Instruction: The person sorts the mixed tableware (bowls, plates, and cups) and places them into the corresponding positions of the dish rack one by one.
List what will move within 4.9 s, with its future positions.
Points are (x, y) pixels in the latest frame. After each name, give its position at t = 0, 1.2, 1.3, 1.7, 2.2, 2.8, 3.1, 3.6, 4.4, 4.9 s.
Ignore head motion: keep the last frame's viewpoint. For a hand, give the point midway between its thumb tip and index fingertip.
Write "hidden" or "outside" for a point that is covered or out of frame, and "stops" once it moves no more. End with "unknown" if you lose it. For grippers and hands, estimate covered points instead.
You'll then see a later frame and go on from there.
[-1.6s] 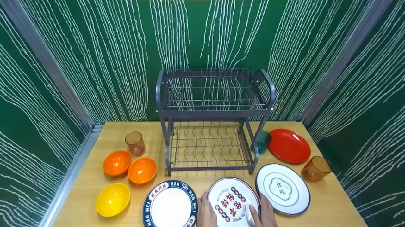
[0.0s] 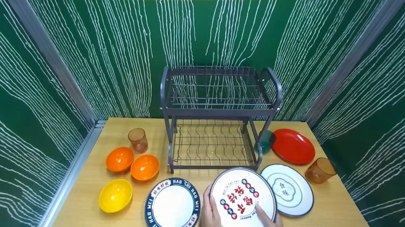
white plate with red Chinese characters: (243, 199) (255, 162) (258, 158) (265, 146) (271, 135) (276, 118) (281, 100) (292, 76) (277, 62) (265, 66)
left hand: (220, 188) (209, 156) (203, 153) (181, 136) (182, 131) stops

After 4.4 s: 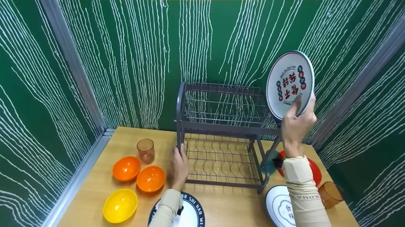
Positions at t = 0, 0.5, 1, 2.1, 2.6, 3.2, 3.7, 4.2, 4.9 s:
white plate with red Chinese characters: (290, 86) (278, 88) (275, 89) stops
left hand: (192, 146) (193, 146) (193, 147) (186, 153) (173, 176) (161, 205) (160, 213) unknown
right hand: (309, 91) (296, 91) (292, 88) (288, 92) (284, 97) (289, 113) (288, 131) (283, 146) (277, 162)

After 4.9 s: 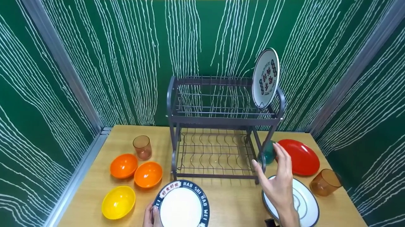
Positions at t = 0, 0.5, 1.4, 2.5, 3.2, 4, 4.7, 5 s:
white plate with navy lettered rim: (181, 208) (191, 204) (211, 195) (226, 192) (230, 186) (245, 167) (254, 159) (256, 156)
left hand: (163, 203) (173, 194) (188, 181) (201, 174) (207, 166) (188, 151) (185, 144) (186, 143)
right hand: (271, 152) (267, 162) (263, 171) (252, 186) (257, 183) (271, 170) (283, 161) (284, 158)

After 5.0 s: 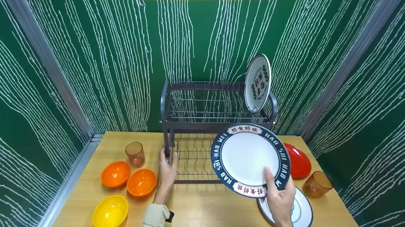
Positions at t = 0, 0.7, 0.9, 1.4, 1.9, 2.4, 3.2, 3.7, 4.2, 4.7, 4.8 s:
white plate with navy lettered rim: (251, 160) (260, 144) (266, 137) (280, 118) (282, 104) (274, 100) (268, 92) (258, 83) (254, 83) (249, 84) (249, 83)
right hand: (278, 161) (289, 148) (294, 143) (306, 128) (303, 116) (295, 110) (287, 98) (275, 86) (271, 84) (266, 84) (265, 84)

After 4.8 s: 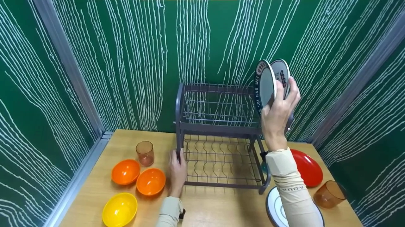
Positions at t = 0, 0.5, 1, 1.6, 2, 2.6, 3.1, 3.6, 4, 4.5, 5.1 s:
left hand: (191, 150) (191, 150) (191, 150) (191, 150) (191, 150) (190, 152) (189, 154) (192, 163) (201, 171) (215, 180) (233, 191)
right hand: (282, 89) (282, 87) (282, 84) (286, 78) (284, 76) (289, 87) (299, 103) (308, 125) (317, 146) (321, 164) (326, 186)

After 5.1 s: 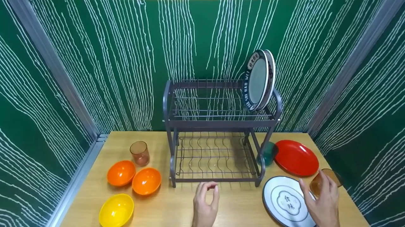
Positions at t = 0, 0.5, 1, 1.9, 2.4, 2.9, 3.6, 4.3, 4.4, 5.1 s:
white plate with flower outline and dark characters: (289, 202) (289, 202) (289, 202) (289, 202) (286, 202) (283, 202) (265, 202) (259, 196) (259, 196) (251, 175)
left hand: (226, 185) (240, 193) (250, 198) (252, 197) (250, 194) (253, 188) (254, 184) (248, 181) (248, 180) (240, 166)
right hand: (319, 174) (320, 187) (320, 200) (322, 205) unknown

